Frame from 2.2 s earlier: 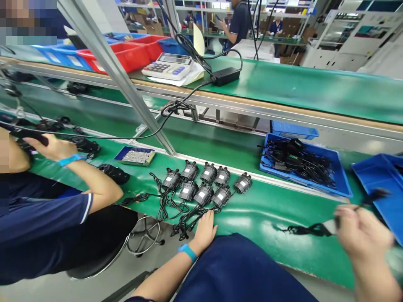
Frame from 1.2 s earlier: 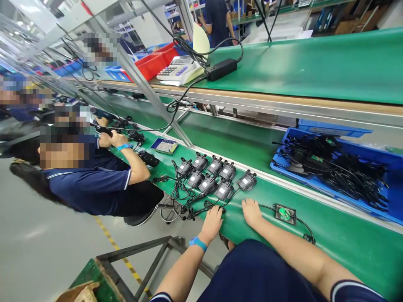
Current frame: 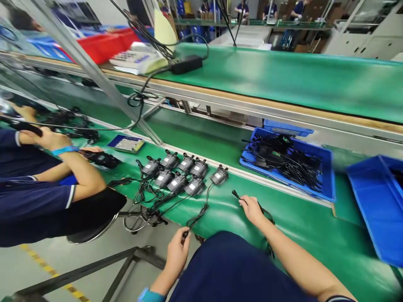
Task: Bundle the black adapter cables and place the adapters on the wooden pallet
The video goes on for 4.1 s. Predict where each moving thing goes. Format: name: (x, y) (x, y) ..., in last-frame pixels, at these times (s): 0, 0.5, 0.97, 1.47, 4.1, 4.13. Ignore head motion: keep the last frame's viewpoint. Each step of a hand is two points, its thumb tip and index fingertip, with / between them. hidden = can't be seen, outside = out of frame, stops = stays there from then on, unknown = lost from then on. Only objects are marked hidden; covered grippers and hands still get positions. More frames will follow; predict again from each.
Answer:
black adapter with green circuit board and cable: (264, 218) (269, 244) (264, 245) (273, 251) (254, 291) (245, 291)
left hand: (190, 232)/(190, 229) (224, 220)/(225, 218) (224, 224)/(228, 217) (232, 230)/(233, 226) (226, 223)/(225, 223) (225, 222)/(224, 223)
right hand: (240, 200)/(239, 201) (238, 225)/(235, 223) (233, 226)/(232, 231) (236, 229)/(240, 239) (221, 221)/(230, 232) (221, 218)/(229, 231)

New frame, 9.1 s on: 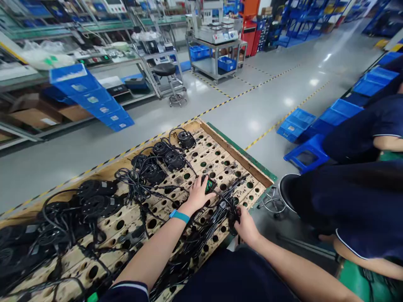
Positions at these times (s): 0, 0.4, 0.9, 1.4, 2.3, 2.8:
black adapter with green circuit board and cable: (208, 185) (208, 189) (212, 189) (200, 200) (202, 200) (205, 207)
left hand: (215, 192)/(208, 176) (212, 194)/(209, 181) (219, 197)/(212, 181) (189, 233)/(176, 215) (194, 223)/(188, 206) (196, 228)/(194, 210)
right hand: (241, 223)/(235, 210) (245, 192)/(240, 194) (245, 183)/(235, 181) (208, 206)/(194, 191) (220, 201)/(200, 187) (221, 203)/(201, 194)

